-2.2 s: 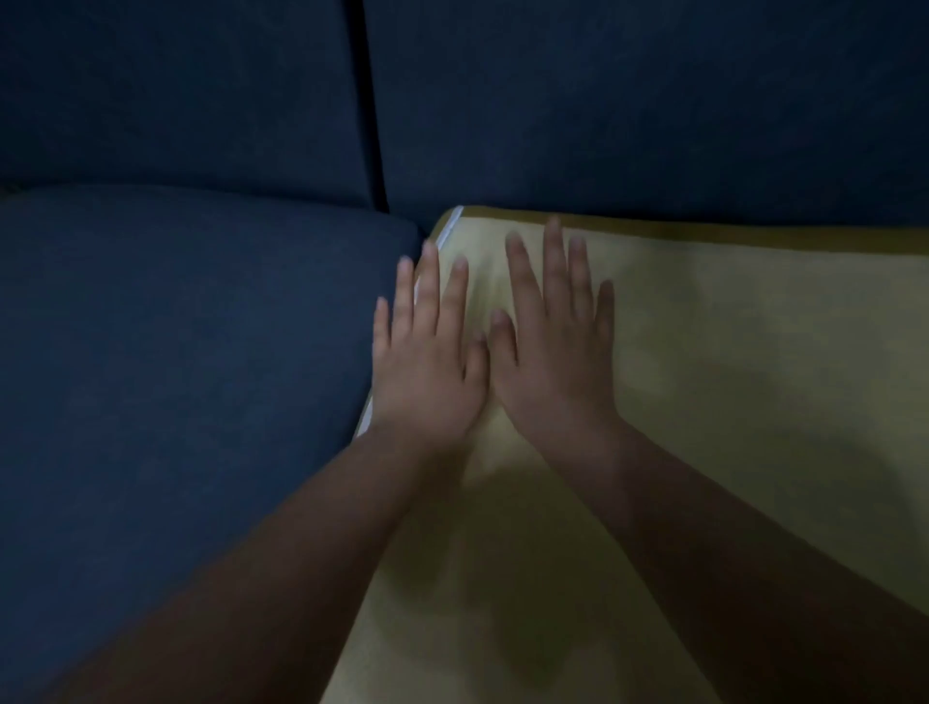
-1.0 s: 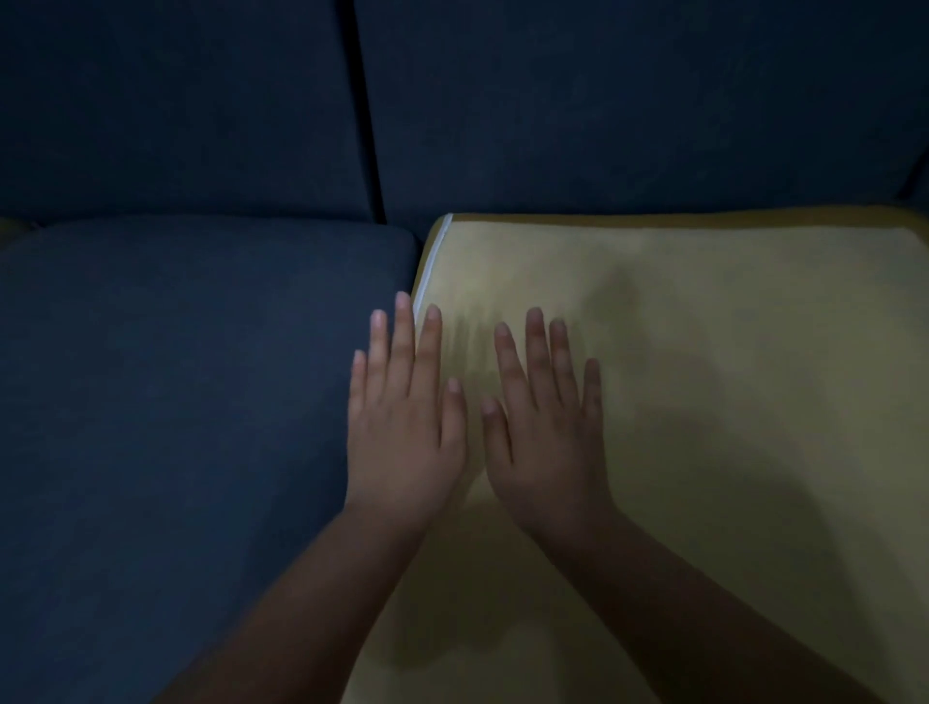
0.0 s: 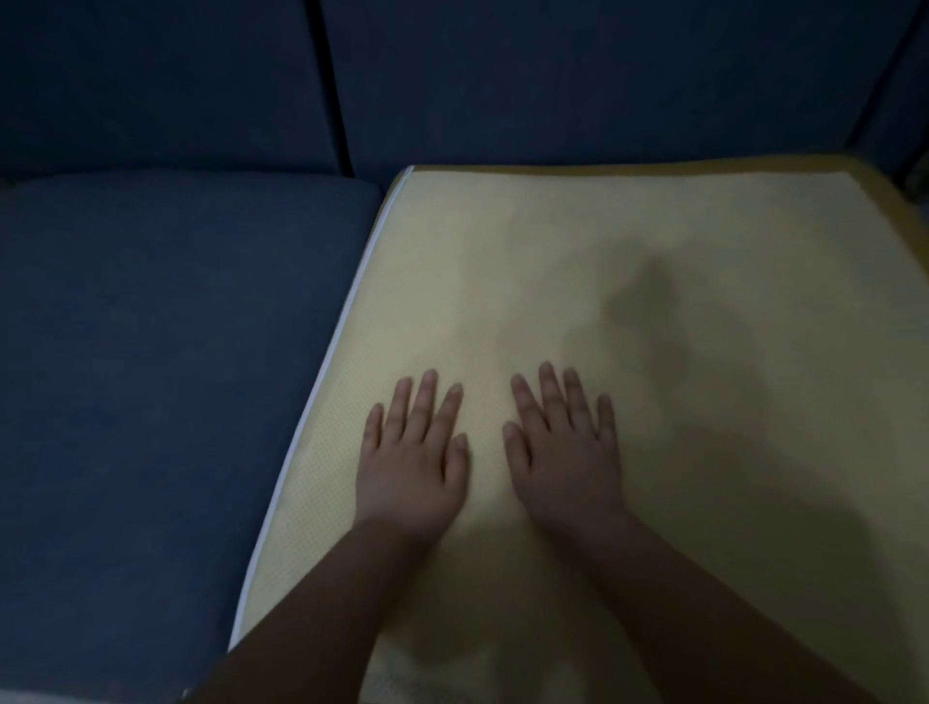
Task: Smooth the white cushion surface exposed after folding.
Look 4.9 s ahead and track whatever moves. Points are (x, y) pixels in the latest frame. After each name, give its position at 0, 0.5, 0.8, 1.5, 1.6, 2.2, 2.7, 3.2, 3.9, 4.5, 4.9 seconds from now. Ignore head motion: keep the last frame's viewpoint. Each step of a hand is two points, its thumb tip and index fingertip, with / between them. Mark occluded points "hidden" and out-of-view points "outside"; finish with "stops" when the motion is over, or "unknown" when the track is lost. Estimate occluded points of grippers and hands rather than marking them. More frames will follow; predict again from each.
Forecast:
left hand: (461, 434)/(455, 373) (621, 426)/(604, 349) (631, 478)/(608, 407) (846, 498)/(814, 420) (879, 481)/(855, 405) outside outside outside outside (706, 643)/(689, 536) (616, 667)/(608, 574)
right hand: (512, 428)/(522, 384) (654, 411)/(663, 346) (654, 461)/(651, 411) (913, 480)/(878, 405) outside/(923, 394) outside outside outside outside (808, 671)/(807, 557) (685, 687)/(669, 601)

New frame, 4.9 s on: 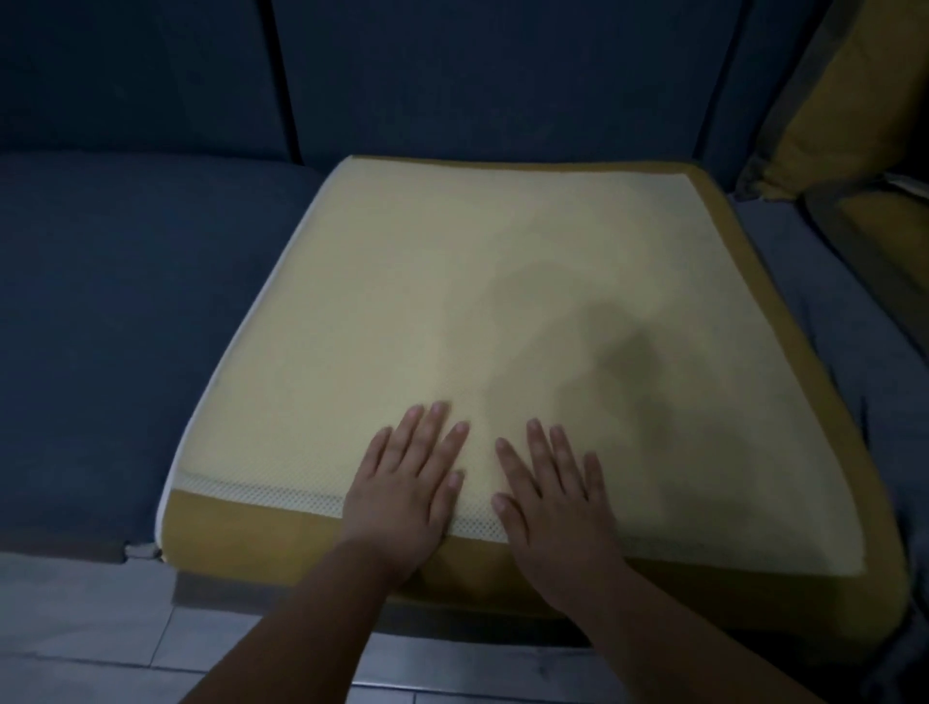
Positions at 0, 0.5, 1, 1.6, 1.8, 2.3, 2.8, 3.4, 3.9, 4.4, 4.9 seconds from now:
left hand: (453, 468)/(458, 416) (326, 461)/(324, 401) (242, 447)/(227, 391) (251, 468)/(246, 412) (285, 485)/(286, 432) (472, 400)/(467, 330) (560, 520)/(552, 459) (539, 634)/(552, 544) (502, 599)/(553, 551) (505, 612)/(552, 586) (503, 623)/(513, 615)
right hand: (503, 485)/(508, 447) (411, 462)/(426, 439) (286, 418)/(294, 352) (281, 467)/(291, 406) (295, 480)/(303, 418) (509, 401)/(511, 340) (598, 501)/(592, 462) (586, 629)/(582, 543) (586, 601)/(582, 538) (536, 633)/(578, 543) (591, 628)/(583, 628)

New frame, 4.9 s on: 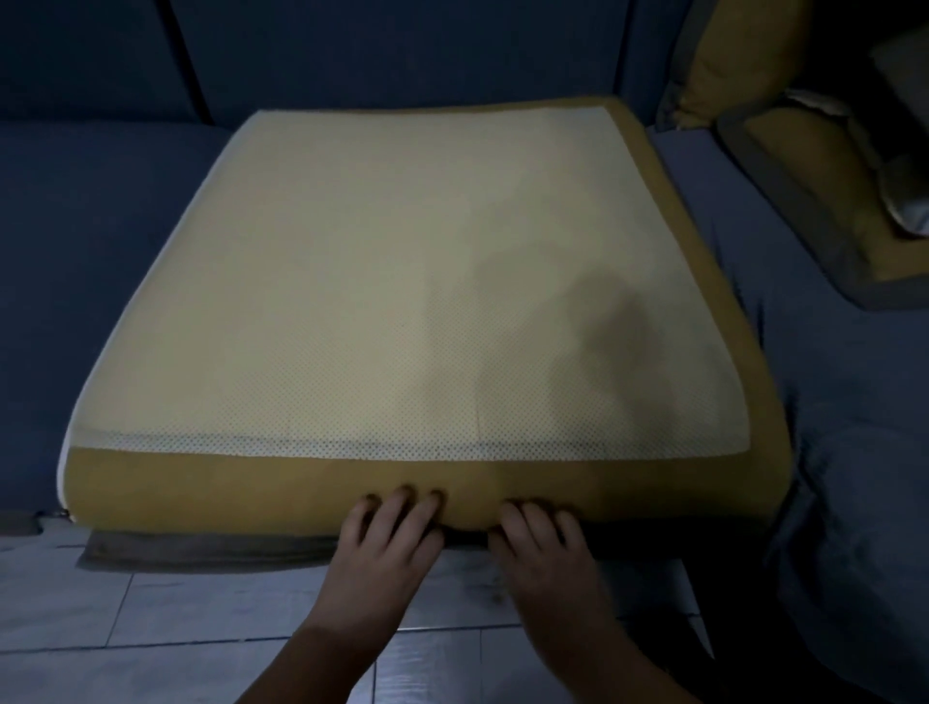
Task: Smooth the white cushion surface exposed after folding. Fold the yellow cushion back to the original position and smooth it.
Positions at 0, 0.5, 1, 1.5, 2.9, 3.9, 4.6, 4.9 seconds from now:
yellow seat cushion with white mesh underside: (428, 276) (428, 276) (428, 276) (428, 276) outside (410, 91) (428, 197) (436, 250)
left hand: (416, 532)/(431, 527) (429, 546)/(436, 545) (396, 558)/(407, 563) (306, 591)/(374, 526) unknown
right hand: (504, 529)/(501, 533) (466, 539)/(460, 539) (471, 540)/(475, 548) (527, 544)/(505, 516) unknown

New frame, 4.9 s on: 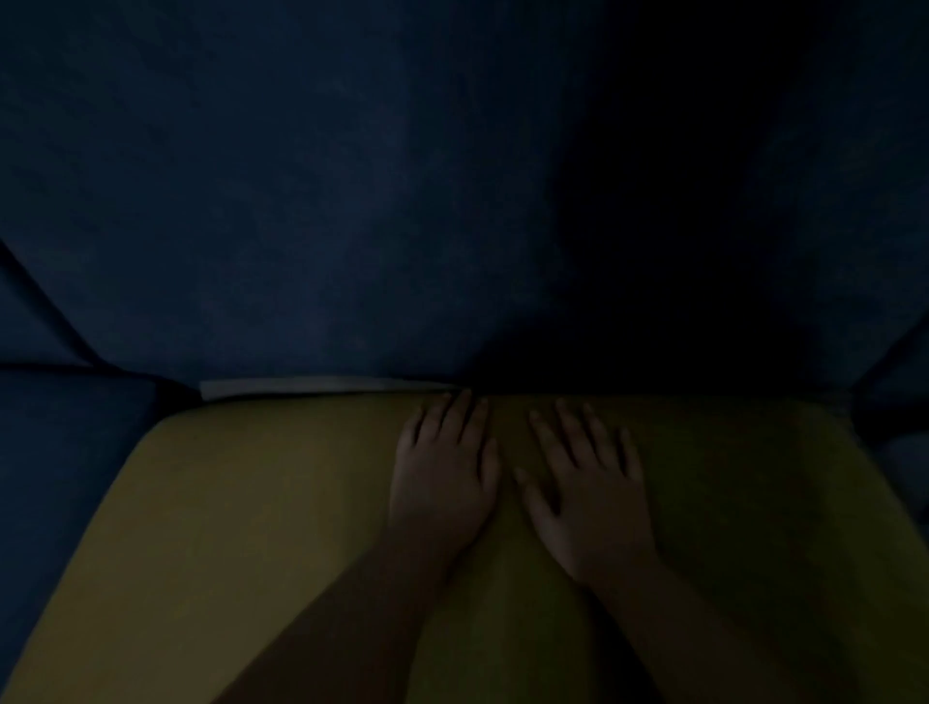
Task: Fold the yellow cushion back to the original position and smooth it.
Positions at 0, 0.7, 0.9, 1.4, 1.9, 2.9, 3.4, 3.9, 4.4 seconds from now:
yellow seat cushion with white mesh underside: (493, 595) (488, 615) stops
left hand: (490, 443)/(480, 412) (483, 433)/(453, 370) (412, 455)/(380, 377) unknown
right hand: (519, 471)/(537, 428) (514, 449)/(524, 380) (485, 476)/(492, 386) unknown

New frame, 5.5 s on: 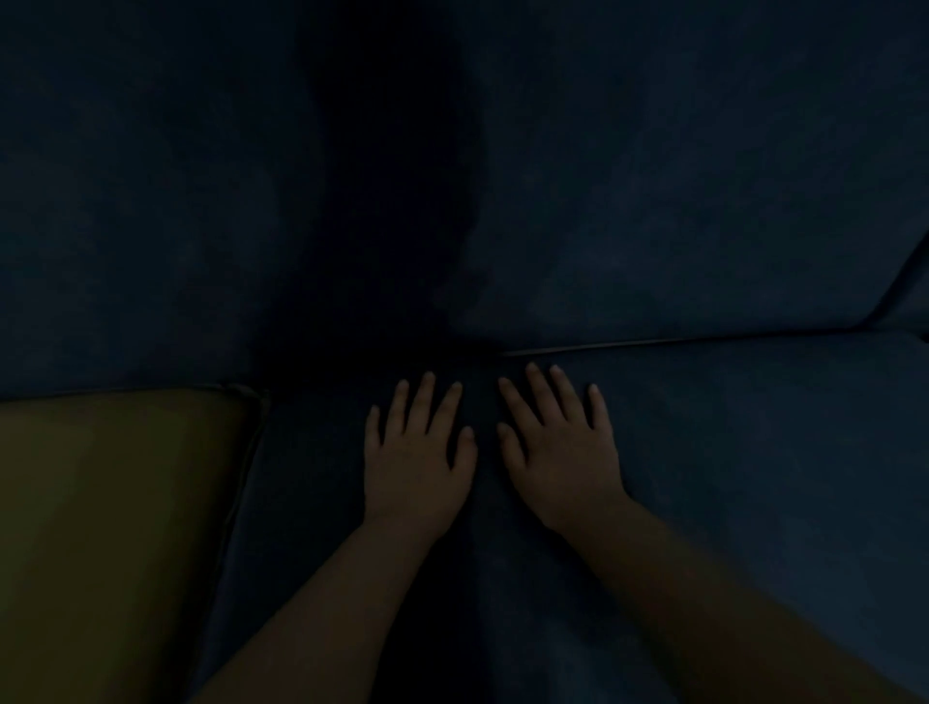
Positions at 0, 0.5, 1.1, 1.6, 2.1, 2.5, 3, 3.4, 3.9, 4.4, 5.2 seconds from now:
left hand: (467, 427)/(453, 377) (581, 426)/(564, 370) (685, 380)/(668, 319) (810, 369)/(793, 311) (877, 397)/(835, 345) outside/(913, 360) outside/(918, 388) outside outside (902, 640)/(831, 532) (564, 630)/(543, 522)
right hand: (500, 424)/(503, 379) (616, 408)/(628, 361) (718, 376)/(724, 321) (841, 328)/(845, 266) (896, 389)/(891, 341) outside outside outside outside outside/(899, 535) (634, 609)/(634, 512)

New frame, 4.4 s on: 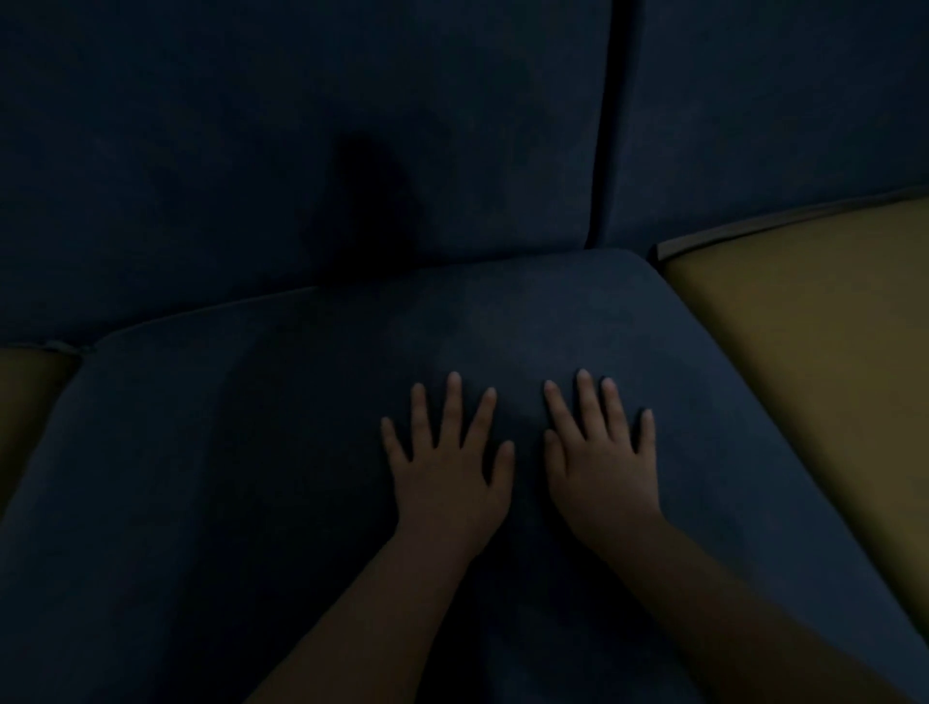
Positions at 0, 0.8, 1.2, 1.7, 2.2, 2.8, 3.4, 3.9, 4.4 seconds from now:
left hand: (509, 436)/(486, 377) (232, 447)/(240, 382) (83, 535)/(97, 467) outside outside/(15, 510) outside outside outside outside
right hand: (550, 428)/(555, 381) (308, 436)/(328, 374) (206, 507)/(238, 456) (12, 519)/(36, 447) (69, 551)/(120, 493) outside outside outside outside/(562, 664)

